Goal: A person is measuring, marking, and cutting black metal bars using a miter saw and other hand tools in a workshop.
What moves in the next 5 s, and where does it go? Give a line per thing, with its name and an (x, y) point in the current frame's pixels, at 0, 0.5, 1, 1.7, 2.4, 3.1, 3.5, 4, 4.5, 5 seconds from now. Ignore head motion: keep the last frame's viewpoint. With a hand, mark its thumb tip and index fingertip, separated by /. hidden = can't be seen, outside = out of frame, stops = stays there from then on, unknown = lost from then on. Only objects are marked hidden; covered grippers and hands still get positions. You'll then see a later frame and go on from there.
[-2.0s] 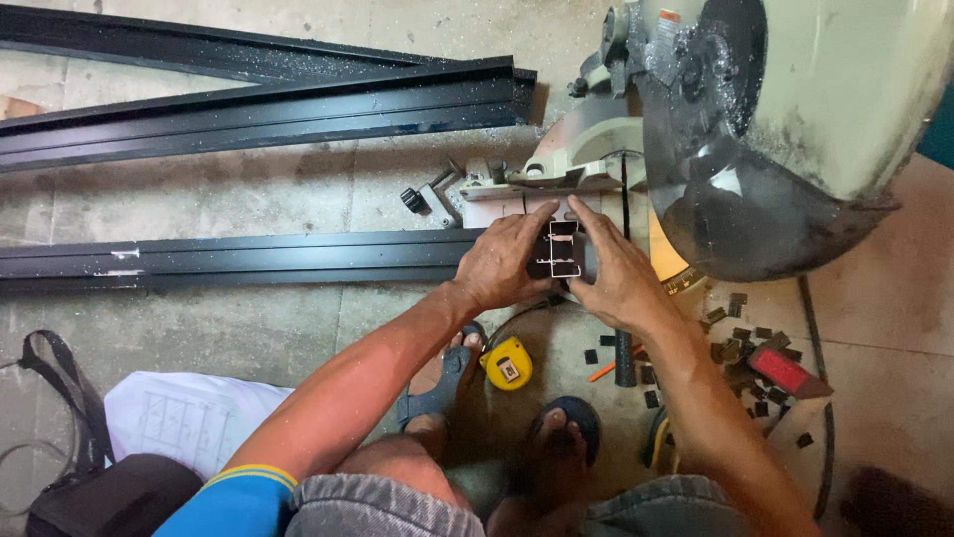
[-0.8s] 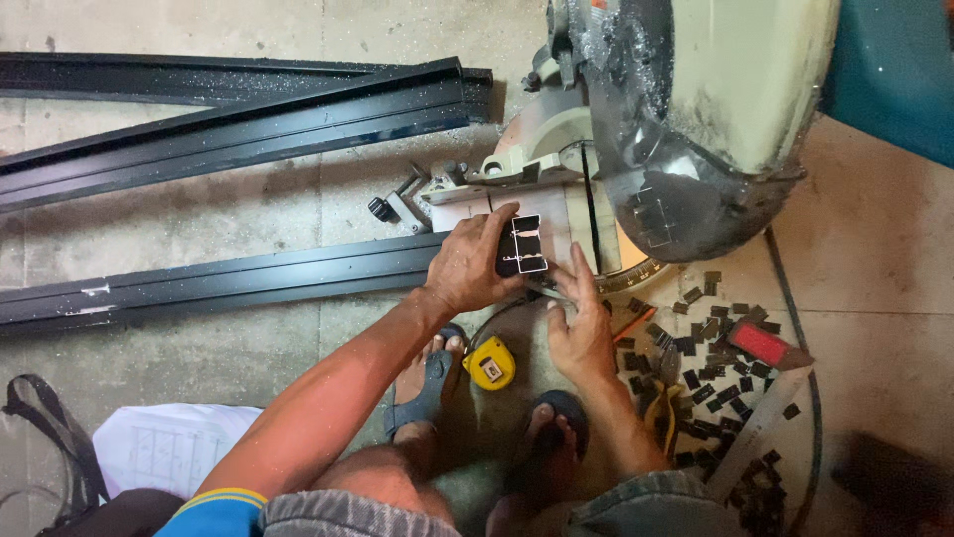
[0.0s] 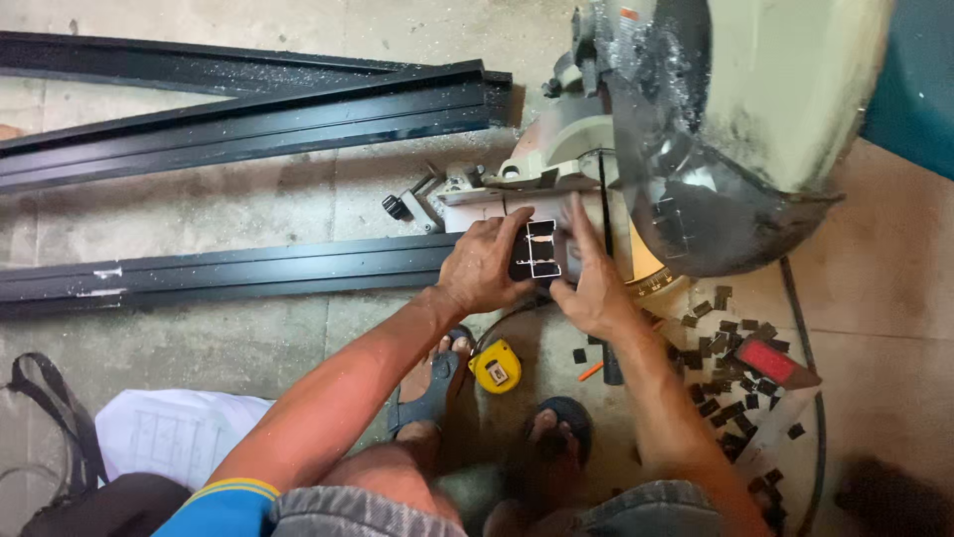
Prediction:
long black metal bar with silver notches: (271, 270) (253, 282) (288, 259) (289, 249) stops
short hollow aluminium profile piece: (543, 249) (701, 333) hidden hidden hidden hidden hidden hidden hidden hidden
Makita miter saw with teal handle: (730, 127) (730, 127) (730, 127) (703, 120) (682, 174) (684, 182) stops
left hand: (535, 285)/(528, 212) (417, 302)/(400, 233) (463, 274)/(425, 184) (475, 265)/(434, 211) stops
right hand: (562, 288)/(576, 195) (665, 348)/(728, 313) outside (949, 155)/outside (825, 310)/outside (812, 315)/outside (808, 318)/outside (802, 318)/outside (807, 313)/outside (806, 318)/outside

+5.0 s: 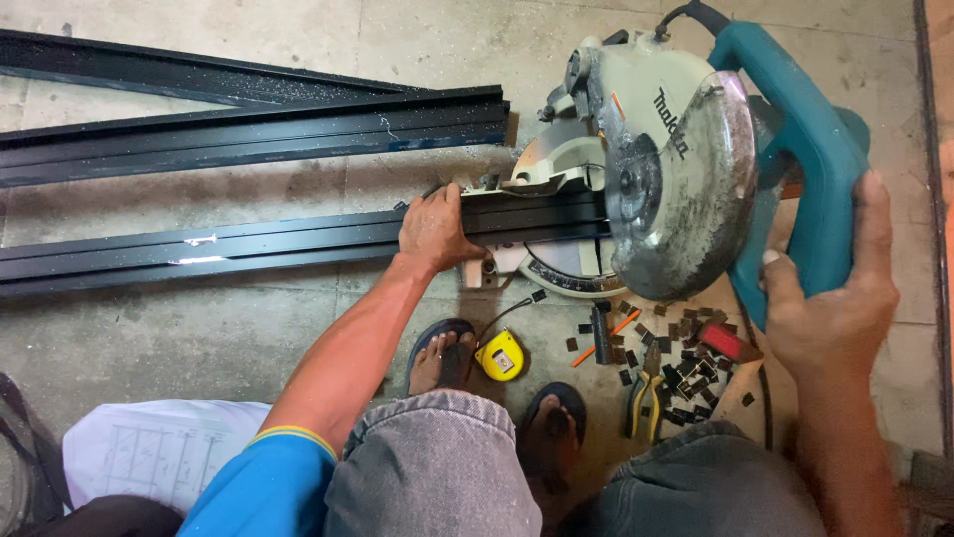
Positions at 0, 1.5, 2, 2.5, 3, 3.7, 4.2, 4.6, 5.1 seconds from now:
long black metal bar with silver notches: (322, 239) (321, 238) (320, 239) (319, 240) (319, 240) (320, 239) (329, 247) (321, 264) (310, 264)
Makita miter saw with teal handle: (686, 170) (683, 172) (680, 178) (677, 180) (677, 181) (675, 181) (691, 170) (707, 159) (709, 124)
left hand: (486, 257)/(457, 209) (487, 259)/(456, 208) (486, 259)/(455, 209) (488, 261)/(456, 208) (488, 260)/(455, 207) (488, 260)/(456, 205) (483, 267)/(448, 215) (419, 288)/(396, 241) (519, 288)/(511, 229)
right hand: (778, 256)/(878, 179) (771, 259)/(871, 192) (762, 268)/(859, 205) (760, 269)/(856, 213) stops

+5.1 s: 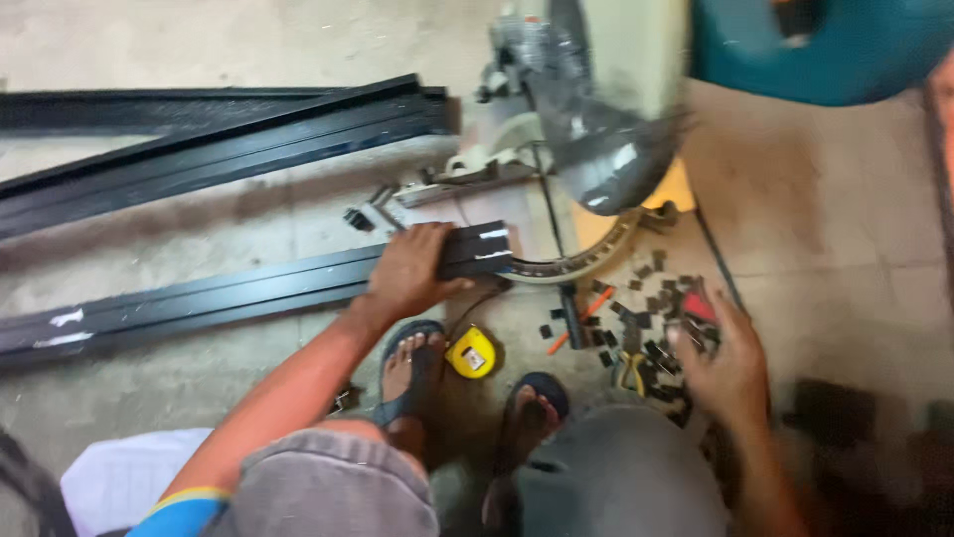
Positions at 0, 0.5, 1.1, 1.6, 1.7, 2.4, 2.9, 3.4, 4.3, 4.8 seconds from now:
long black metal bar with silver notches: (238, 294) (224, 290) (231, 285) (220, 285) (220, 285) (226, 284) (231, 283) (245, 283) (270, 273) (254, 284)
short hollow aluminium profile piece: hidden hidden (607, 283) (502, 241) stops
left hand: (469, 287)/(452, 227) (483, 285)/(472, 220) (483, 289)/(478, 217) (492, 287)/(482, 204) (493, 282)/(481, 204) (486, 267)/(480, 201) stops
right hand: (674, 338)/(712, 284) (655, 370)/(682, 303) (605, 324)/(628, 266) (508, 280)/(507, 214) (504, 276)/(501, 214) (505, 271)/(503, 210) (511, 276)/(518, 202) (518, 301)/(536, 240) (528, 261)/(531, 194) (541, 279)/(538, 217)

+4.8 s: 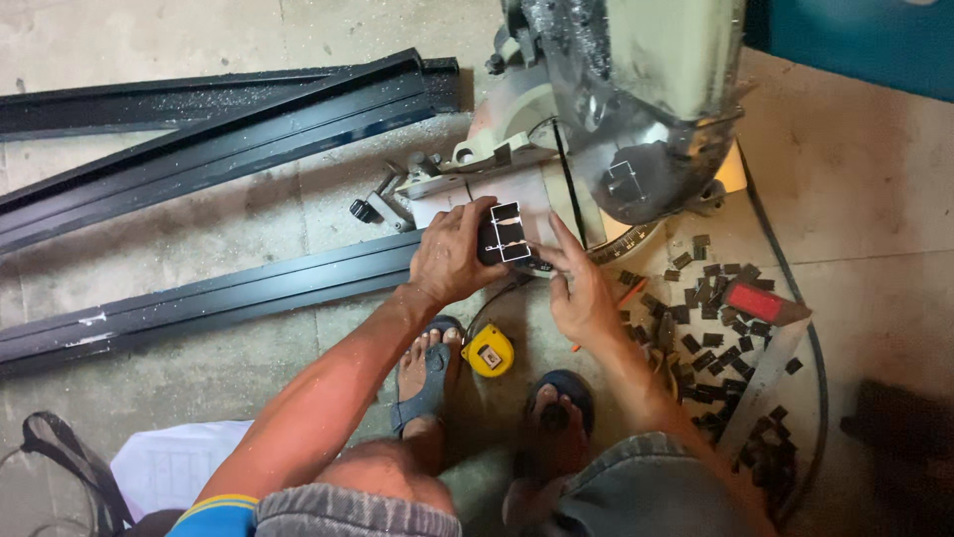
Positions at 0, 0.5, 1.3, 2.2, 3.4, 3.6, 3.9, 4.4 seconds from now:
long black metal bar with silver notches: (249, 297) (230, 297) (211, 301) (269, 270) stops
short hollow aluminium profile piece: (508, 233) (507, 232) (592, 237) hidden hidden hidden hidden hidden
Makita miter saw with teal handle: (648, 82) (648, 82) (648, 82) (651, 33) (542, 172) (544, 174) (549, 173) (554, 179)
left hand: (506, 267)/(493, 199) (504, 265)/(490, 198) (431, 293)/(419, 217) (440, 259)/(396, 202) (447, 254)/(399, 210) stops
right hand: (558, 280)/(553, 210) (540, 294)/(552, 228) (588, 266)/(587, 229) outside (748, 233)/(906, 84) (746, 233)/(900, 99) (744, 237)/(893, 111) (745, 241)/(895, 113)

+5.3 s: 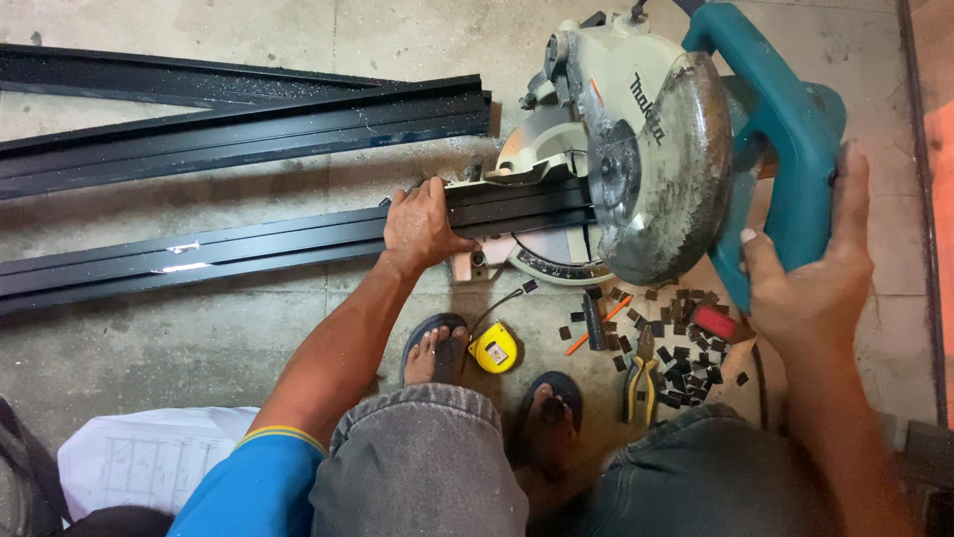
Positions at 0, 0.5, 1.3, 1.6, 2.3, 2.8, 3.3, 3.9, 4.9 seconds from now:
Makita miter saw with teal handle: (657, 160) (661, 157) (659, 158) (660, 160) (658, 164) (656, 167) (655, 168) (654, 170) (691, 125)
right hand: (753, 231)/(859, 149) (761, 228)/(866, 139) (756, 232)/(860, 146) (754, 234)/(859, 149) (746, 236)/(850, 169) (744, 245)/(848, 175) (743, 245)/(846, 178) (743, 241)/(844, 178) (840, 106)/outside

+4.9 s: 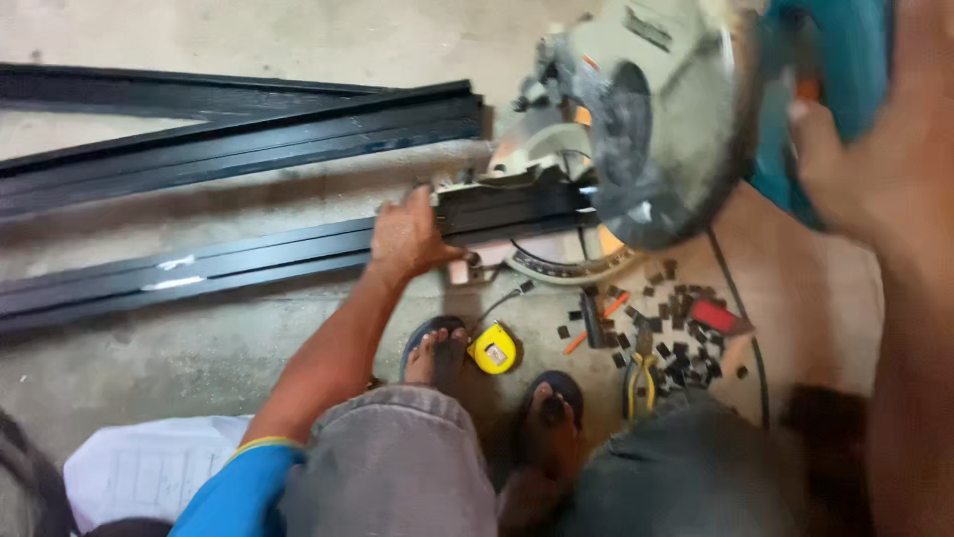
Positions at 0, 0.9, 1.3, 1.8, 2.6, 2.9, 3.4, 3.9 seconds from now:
long black metal bar with silver notches: (306, 251) (293, 274) (275, 274) (277, 272) (277, 267) (278, 267) (294, 267) (307, 264)
short hollow aluminium profile piece: hidden hidden hidden (700, 365) (532, 233) stops
left hand: (468, 256)/(428, 198) (493, 278)/(475, 223) (512, 270)/(494, 219) (524, 261)/(516, 219) (527, 266)/(522, 197) (526, 265)/(521, 199) stops
right hand: (811, 95)/outside (804, 275)/(852, 220) (679, 387)/(727, 357) (677, 361)/(695, 345) (543, 260)/(528, 203) (542, 260)/(527, 201) (564, 287)/(573, 226) (561, 297)/(571, 232)

